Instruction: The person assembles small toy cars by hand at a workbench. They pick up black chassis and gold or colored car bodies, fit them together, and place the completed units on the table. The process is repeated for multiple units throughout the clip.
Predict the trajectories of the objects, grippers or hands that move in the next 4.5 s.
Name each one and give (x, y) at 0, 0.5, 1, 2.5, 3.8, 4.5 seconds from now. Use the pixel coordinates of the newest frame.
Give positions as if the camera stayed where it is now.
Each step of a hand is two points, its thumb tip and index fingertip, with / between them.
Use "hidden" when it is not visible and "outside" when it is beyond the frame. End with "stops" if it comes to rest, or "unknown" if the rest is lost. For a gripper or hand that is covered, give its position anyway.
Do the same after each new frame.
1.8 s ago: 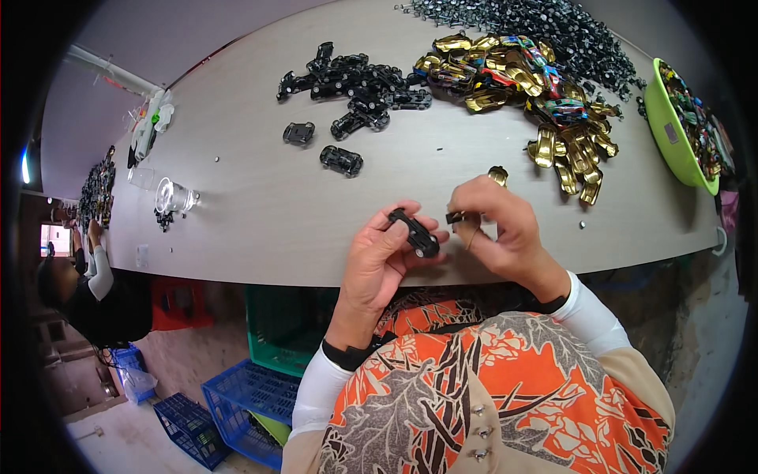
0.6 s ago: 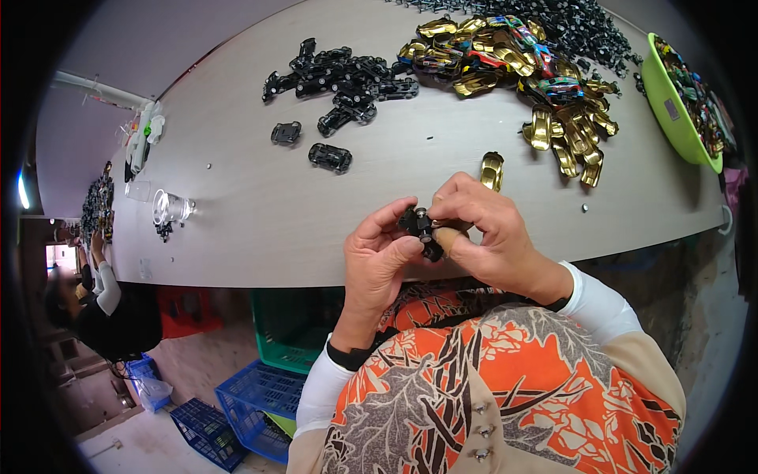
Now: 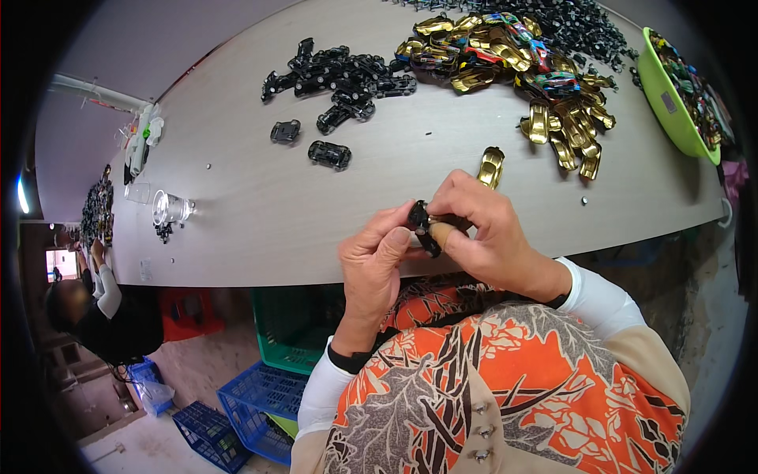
black toy car chassis: (423, 229) (424, 225) (422, 236) (411, 217) (436, 218) (442, 225)
gold car body with blue markings: (490, 167) (490, 167) (490, 167) (470, 178) (466, 196) (467, 198)
small dark metal-tipped tool: (452, 222) (453, 220) (454, 218) (488, 172) hidden hidden
left hand: (404, 232)/(403, 201) (423, 238)/(416, 205) (410, 248)/(420, 222) (413, 206)/(420, 187) (445, 236)/(436, 197) (439, 239)/(437, 204)
right hand: (444, 226)/(437, 217) (439, 222)/(434, 216) (434, 233)/(432, 209) (484, 171)/(481, 156) (477, 201)/(459, 183) (476, 205)/(461, 180)

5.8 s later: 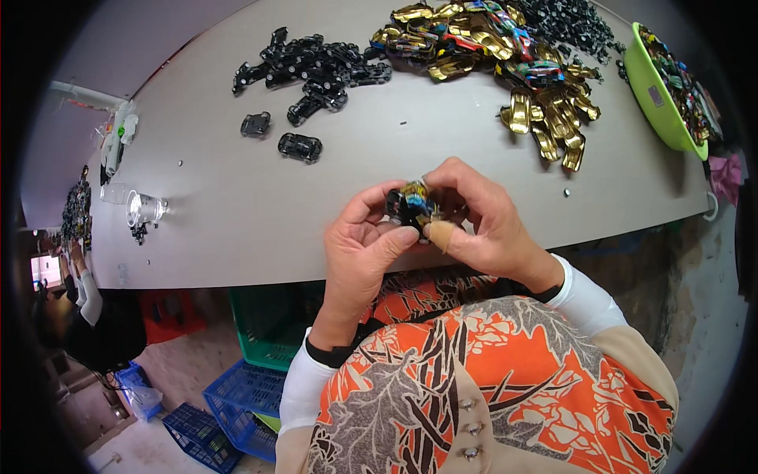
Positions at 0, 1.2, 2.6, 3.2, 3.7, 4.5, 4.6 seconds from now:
black toy car chassis: (400, 209) (415, 224) (409, 232) (394, 229) (409, 249) hidden hidden
gold car body with blue markings: (418, 204) (423, 220) (406, 226) (396, 226) (411, 243) hidden hidden
left hand: (414, 228)/(400, 185) (410, 222)/(416, 193) (422, 243)/(421, 220) (398, 215)/(408, 207) (423, 258)/(430, 250) (292, 308)/(282, 284) (287, 298)/(275, 273)
right hand: (438, 224)/(427, 194) (430, 234)/(417, 207) (436, 224)/(433, 218) (441, 217)/(441, 213) (437, 246)/(434, 239) (461, 93)/(453, 90) (464, 82)/(455, 81)

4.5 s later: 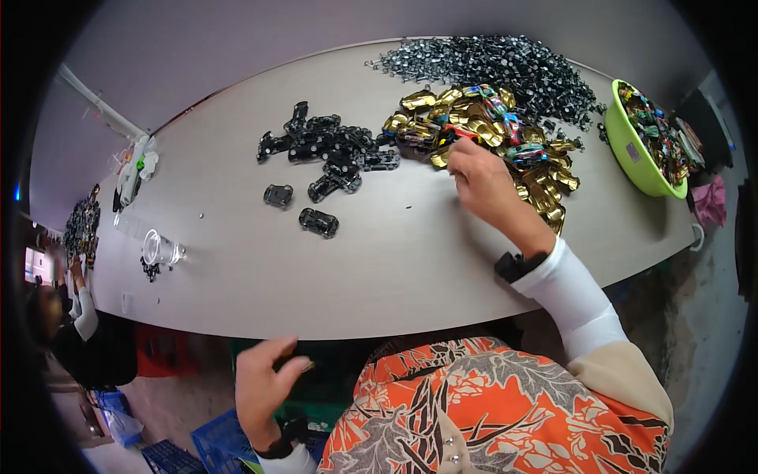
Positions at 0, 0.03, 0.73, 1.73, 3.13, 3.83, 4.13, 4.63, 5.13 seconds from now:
black toy car chassis: (317, 222) (317, 222) (326, 241) (397, 285) (389, 286) (400, 290) (402, 291) (411, 300) (413, 306)
green and gold car body: hidden hidden (447, 232) (407, 274) (431, 274) (415, 286) (414, 289) (420, 295) (426, 294)
left hand: (305, 360)/(296, 338) (302, 351)/(292, 328) (319, 251)/(319, 226) (396, 281)/(394, 259) (391, 299)/(390, 263) (409, 307)/(403, 271) (408, 310)/(401, 269) (420, 309)/(416, 268) (427, 312)/(423, 269)
right hand: (460, 180)/(453, 177) (462, 169)/(455, 168) (454, 211)/(456, 205) (415, 290)/(408, 271) (430, 290)/(432, 248) (427, 302)/(421, 276) (428, 305)/(413, 277) (427, 304)/(420, 286) (432, 305)/(429, 289)

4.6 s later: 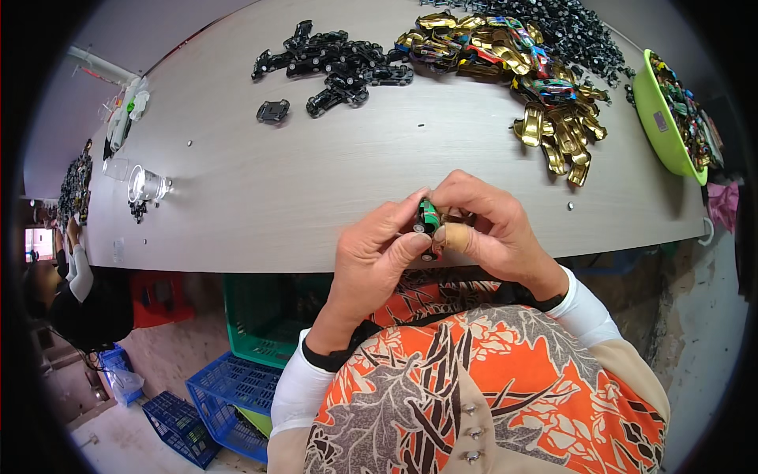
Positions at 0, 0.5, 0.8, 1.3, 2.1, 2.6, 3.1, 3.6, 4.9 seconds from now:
black toy car chassis: (419, 228) (420, 236) (419, 236) (422, 249) (414, 228) (422, 248) (406, 261) hidden hidden
green and gold car body: (430, 223) (437, 223) (426, 229) (428, 240) (418, 226) (426, 241) (408, 254) hidden hidden
small dark metal-tipped tool: hidden hidden hidden (464, 237) (455, 232) (462, 230) hidden hidden (476, 176)
left hand: (429, 240)/(427, 191) (435, 246)/(434, 194) (428, 248)/(433, 227) (434, 257)/(434, 246) (414, 227)/(404, 202) (426, 246)/(431, 236) (418, 262)/(418, 252) (292, 300)/(283, 286) (417, 168)/(413, 151)
right hand: (438, 235)/(431, 212) (442, 237)/(441, 217) (442, 241)/(442, 224) (452, 250)/(455, 245) (451, 243)/(440, 235) (454, 246)/(451, 242) (429, 260)/(431, 253) (464, 77)/(465, 77) (467, 179)/(465, 164)

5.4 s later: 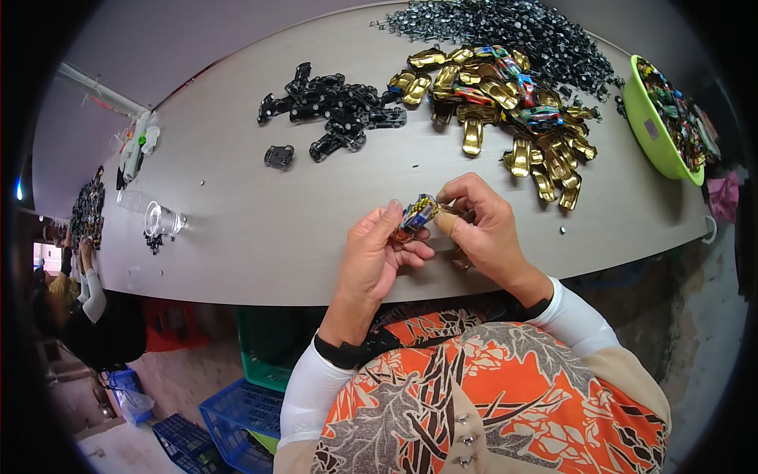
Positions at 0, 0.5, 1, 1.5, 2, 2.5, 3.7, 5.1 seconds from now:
black toy car chassis: (278, 156) (278, 156) (278, 156) (333, 197) (394, 220) (419, 235) (404, 250) (407, 271)
purple multicolored car body: (415, 218) (410, 226) (433, 210) (443, 217) (427, 245) (434, 236) (427, 241) (411, 264)
small dark metal-tipped tool: (456, 212) hidden hidden hidden hidden hidden hidden (458, 260)
left hand: (392, 205)/(411, 217) (391, 202)/(406, 224) (331, 178)/(330, 170) (333, 199)/(334, 165) (396, 225)/(383, 196) (422, 248)/(435, 233) (418, 269)/(410, 231) (428, 291)/(422, 270)
right hand: (440, 216)/(447, 203) (438, 223)/(438, 209) (446, 227)/(441, 208) (451, 235)/(443, 209) (435, 263)/(427, 230) (441, 253)/(431, 226) (437, 261)/(431, 232) (448, 269)/(451, 268)

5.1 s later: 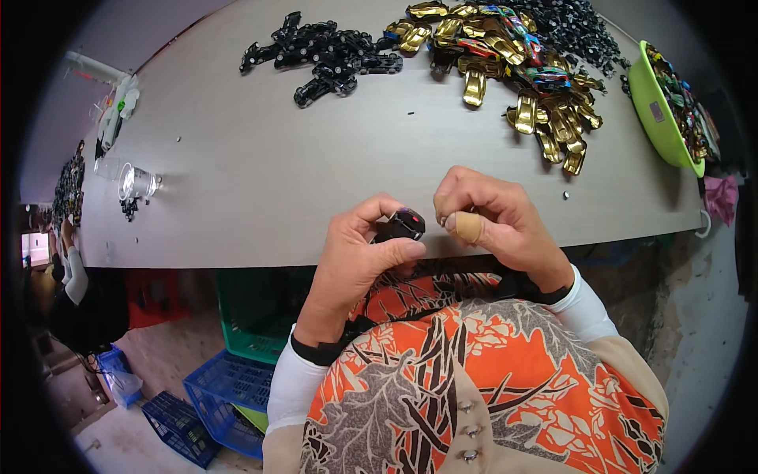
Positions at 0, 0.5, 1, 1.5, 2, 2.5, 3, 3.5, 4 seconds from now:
black toy car chassis: (400, 226) (411, 243) (397, 220) (411, 237) (410, 257) (347, 293) hidden hidden hidden
purple multicolored car body: (404, 218) (411, 236) (399, 215) (411, 227) (416, 248) (349, 287) hidden hidden hidden
gold car body: (473, 185) (473, 185) (473, 185) (473, 185) (473, 185) (473, 185) (464, 175) (476, 173) (455, 185)
black toy car chassis: hidden hidden hidden hidden (312, 91) (312, 91) (312, 91) (335, 130) (424, 187)
small dark metal-tipped tool: (459, 214) (447, 231) (454, 213) (464, 225) (451, 241) hidden hidden hidden hidden
left hand: (424, 250)/(416, 226) (430, 263)/(423, 248) (392, 218)/(388, 195) (421, 247)/(421, 224) (427, 266)/(429, 251) (355, 300)/(354, 287) (309, 144)/(301, 129) (332, 153)/(335, 132) (456, 189)/(446, 170)
right hand: (448, 225)/(451, 223) (439, 243)/(434, 236) (450, 225)/(440, 219) (460, 241)/(465, 233) (442, 257)/(438, 254) (456, 233)/(446, 218) (474, 169)/(467, 149) (477, 158)/(474, 144) (462, 173)/(460, 158)

